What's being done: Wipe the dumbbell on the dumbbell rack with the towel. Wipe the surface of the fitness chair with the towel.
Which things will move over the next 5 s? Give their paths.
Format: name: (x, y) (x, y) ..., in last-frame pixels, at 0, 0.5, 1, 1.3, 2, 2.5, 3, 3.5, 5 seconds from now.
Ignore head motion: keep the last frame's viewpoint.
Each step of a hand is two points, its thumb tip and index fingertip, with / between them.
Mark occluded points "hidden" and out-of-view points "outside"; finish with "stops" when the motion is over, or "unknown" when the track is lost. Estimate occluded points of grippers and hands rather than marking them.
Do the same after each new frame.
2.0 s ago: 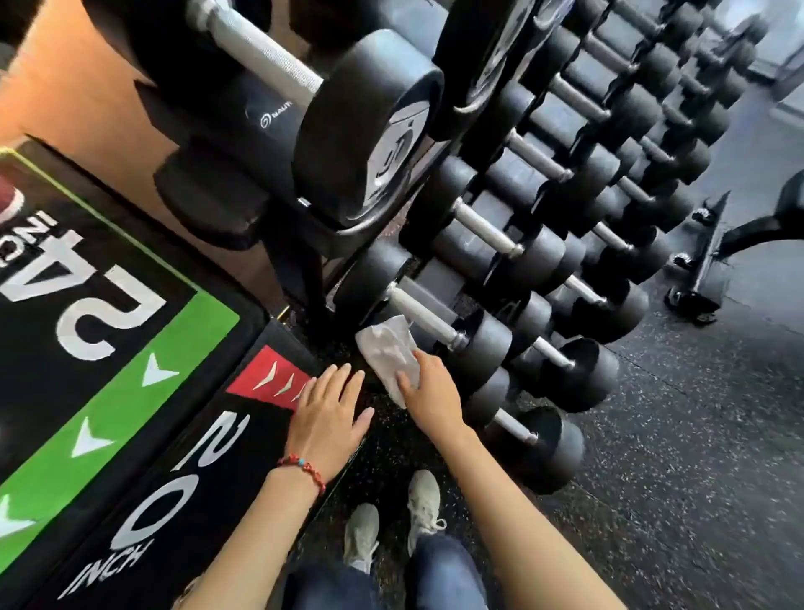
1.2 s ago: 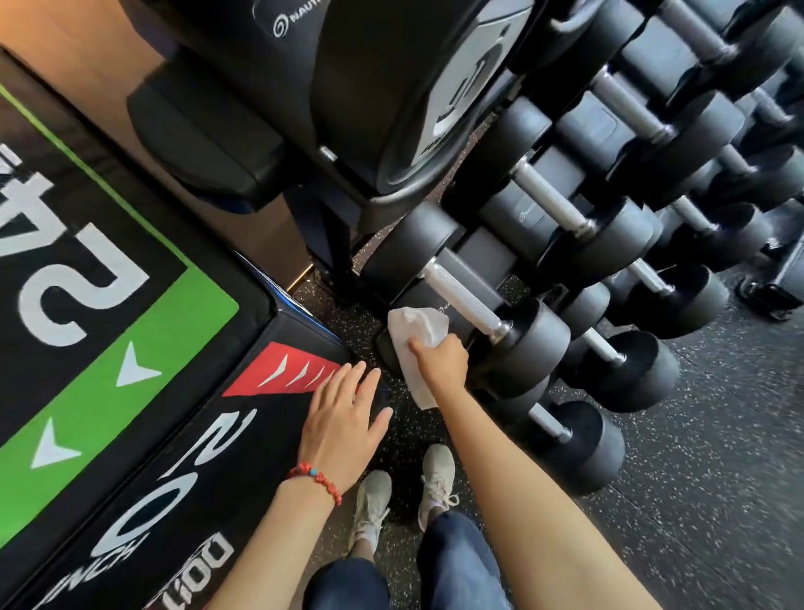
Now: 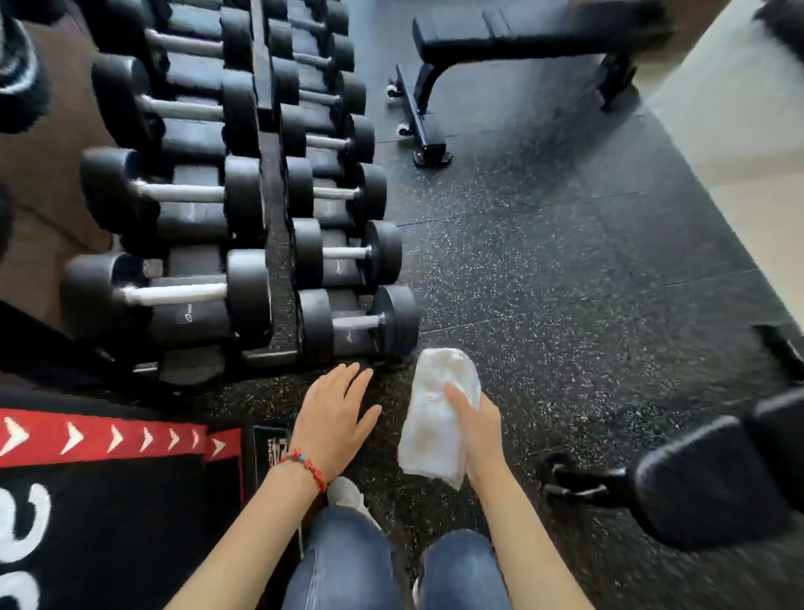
white towel: (437, 415) (678, 559) outside outside outside (742, 493) (723, 489) (713, 452) (731, 477)
left hand: (369, 418)/(360, 379) (592, 508)/(592, 464) (765, 545)/(765, 502) (800, 492)/(797, 458) (796, 474)/(771, 444) (712, 511)/(687, 484) (672, 505)/(648, 485) (664, 503)/(645, 480) (688, 482)/(675, 457)
right hand: (446, 383)/(449, 379) (694, 534)/(694, 526) outside outside outside (736, 482)/(738, 479) (718, 482)/(727, 458) (712, 442)/(720, 427) (729, 466)/(738, 455)

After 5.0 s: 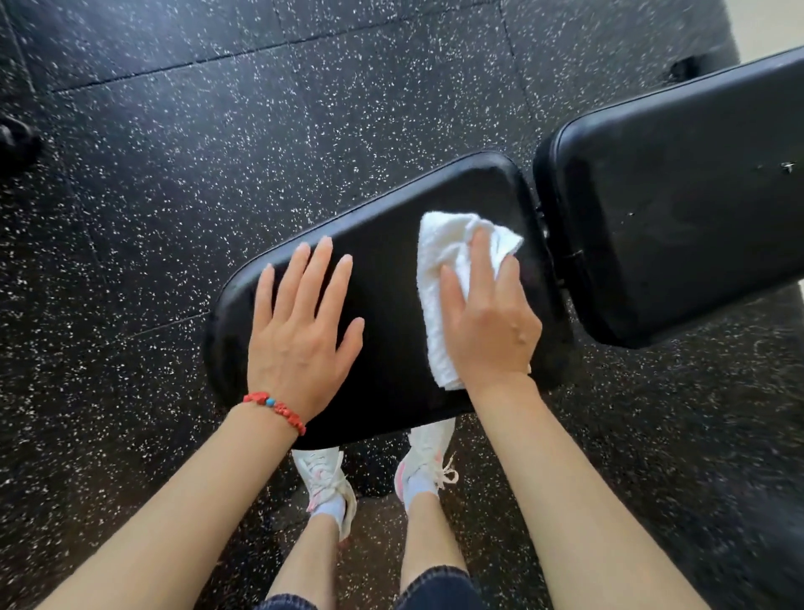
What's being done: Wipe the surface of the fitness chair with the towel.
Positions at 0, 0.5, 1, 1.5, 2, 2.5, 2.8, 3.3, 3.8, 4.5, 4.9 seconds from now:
white towel: (457, 287) (538, 278) (447, 359) (632, 307) (631, 272) (620, 244) (608, 161) (718, 127) (770, 146) (729, 239) outside
left hand: (351, 308)/(335, 256) (351, 309)/(334, 256) (384, 332)/(380, 280) (497, 328)/(485, 275) (520, 260)/(500, 212) (520, 258)/(499, 211) (527, 254)/(510, 205) (577, 213)/(570, 162) (577, 212)/(570, 160) (649, 198)/(640, 148) (648, 198)/(635, 150)
right hand: (452, 263)/(484, 236) (539, 257)/(564, 237) (449, 344)/(474, 328) (630, 293)/(659, 264) (609, 255)/(649, 224) (603, 228)/(637, 194) (587, 142)/(625, 112) (707, 100)/(743, 67) (762, 123)/(801, 95) (719, 218)/(742, 204) outside

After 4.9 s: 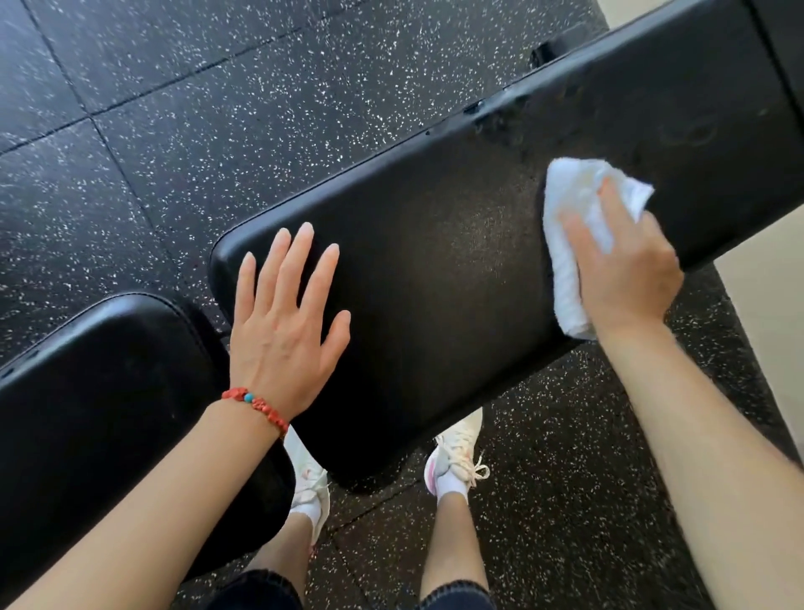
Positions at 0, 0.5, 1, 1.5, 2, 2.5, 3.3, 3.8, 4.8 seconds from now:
white towel: (585, 234) (484, 184) (436, 169) (529, 136) (552, 154) (625, 168) (628, 246) (717, 182) (692, 88)
left hand: (340, 304)/(324, 246) (376, 288)/(342, 232) (377, 286)/(344, 233) (450, 233)/(407, 185) (449, 234)/(406, 185) (452, 236)/(432, 186) (521, 259)/(500, 204) (622, 180)/(599, 131) (618, 163)/(591, 119)
right hand: (574, 211)/(608, 176) (474, 160)/(494, 129) (423, 141)/(432, 117) (509, 115)/(517, 81) (535, 142)/(553, 108) (607, 151)/(634, 121) (623, 232)/(632, 207) (715, 160)/(721, 143) (677, 70)/(694, 43)

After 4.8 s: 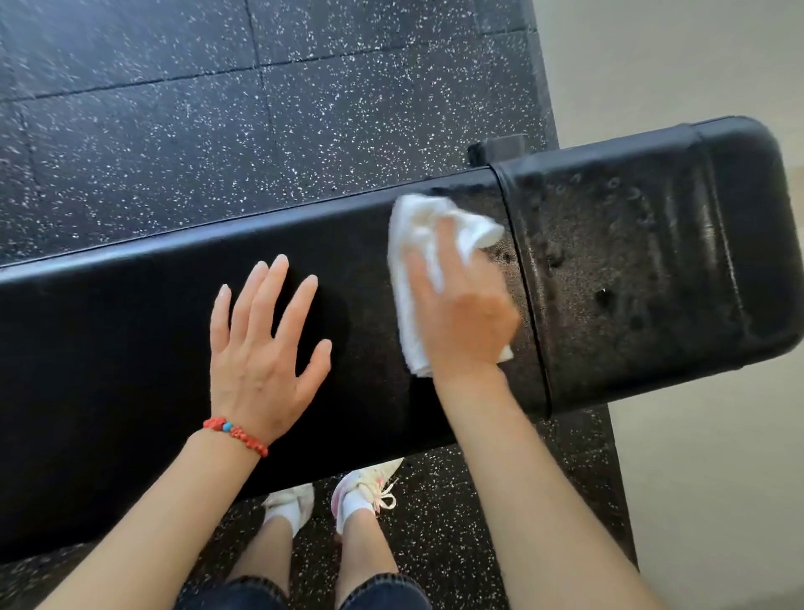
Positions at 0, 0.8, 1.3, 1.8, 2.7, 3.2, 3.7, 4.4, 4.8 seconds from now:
white towel: (432, 269) (405, 230) (521, 313) (576, 278) (613, 175) (588, 210) (592, 292) (700, 346) (751, 312)
left hand: (319, 327)/(303, 274) (312, 297)/(285, 245) (338, 295)/(316, 240) (452, 285)/(441, 229) (482, 267)/(470, 216) (481, 266)/(471, 211) (486, 265)/(469, 217) (556, 321)/(555, 267) (612, 281)/(603, 226)
right hand: (415, 248)/(442, 225) (399, 204)/(423, 177) (515, 290)/(538, 271) (552, 260)/(596, 234) (602, 149)/(627, 121) (588, 194)/(603, 169) (585, 276)/(606, 251) (691, 325)/(717, 311) (746, 289)/(771, 269)

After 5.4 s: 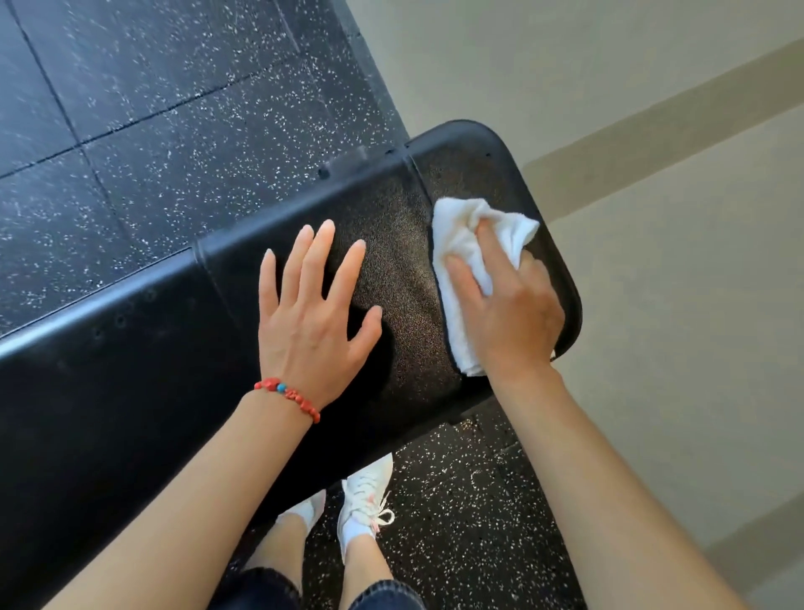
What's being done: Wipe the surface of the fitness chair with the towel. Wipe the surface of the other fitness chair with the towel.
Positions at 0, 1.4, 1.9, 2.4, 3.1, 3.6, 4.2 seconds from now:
white towel: (474, 270) (615, 419) outside hidden hidden hidden hidden
left hand: (369, 299)/(349, 242) (441, 372)/(433, 287) outside unknown
right hand: (451, 260)/(477, 226) (616, 385)/(654, 345) outside unknown

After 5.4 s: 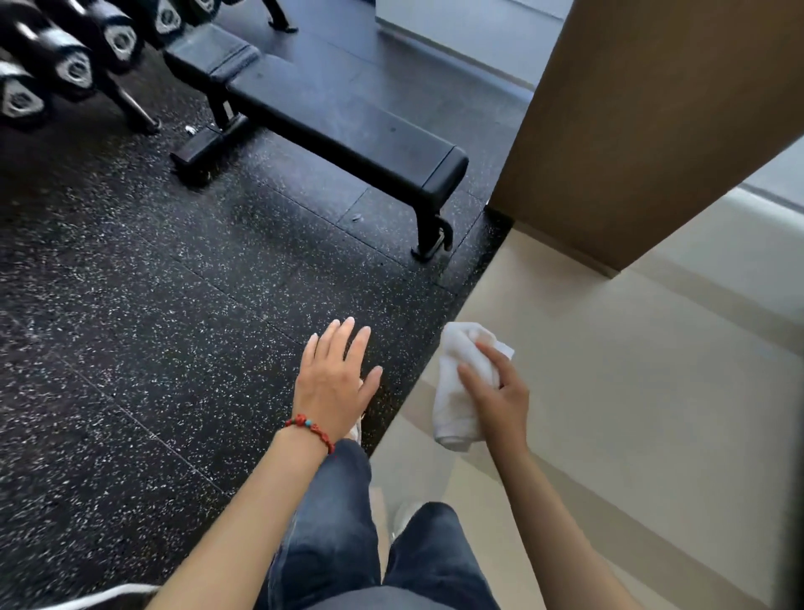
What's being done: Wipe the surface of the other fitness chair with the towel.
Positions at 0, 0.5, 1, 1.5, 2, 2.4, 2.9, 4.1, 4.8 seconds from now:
white towel: (465, 381) (421, 192) (453, 131) (453, 149) (445, 175) (448, 172) (455, 157) (417, 158) (409, 141)
left hand: (372, 372)/(358, 335) (353, 186)/(347, 160) (396, 113)/(393, 96) (414, 137)/(415, 126) (411, 170)/(413, 161) (411, 169)/(413, 161) (412, 167)/(413, 159) (371, 155)/(375, 147) (368, 154)/(371, 143)
right hand: (460, 367)/(473, 341) (418, 183)/(433, 163) (453, 122)/(462, 114) (454, 142)/(463, 139) (437, 172)/(451, 167) (441, 171)/(450, 169) (449, 150)/(459, 147) (411, 154)/(422, 152) (403, 136)/(412, 135)

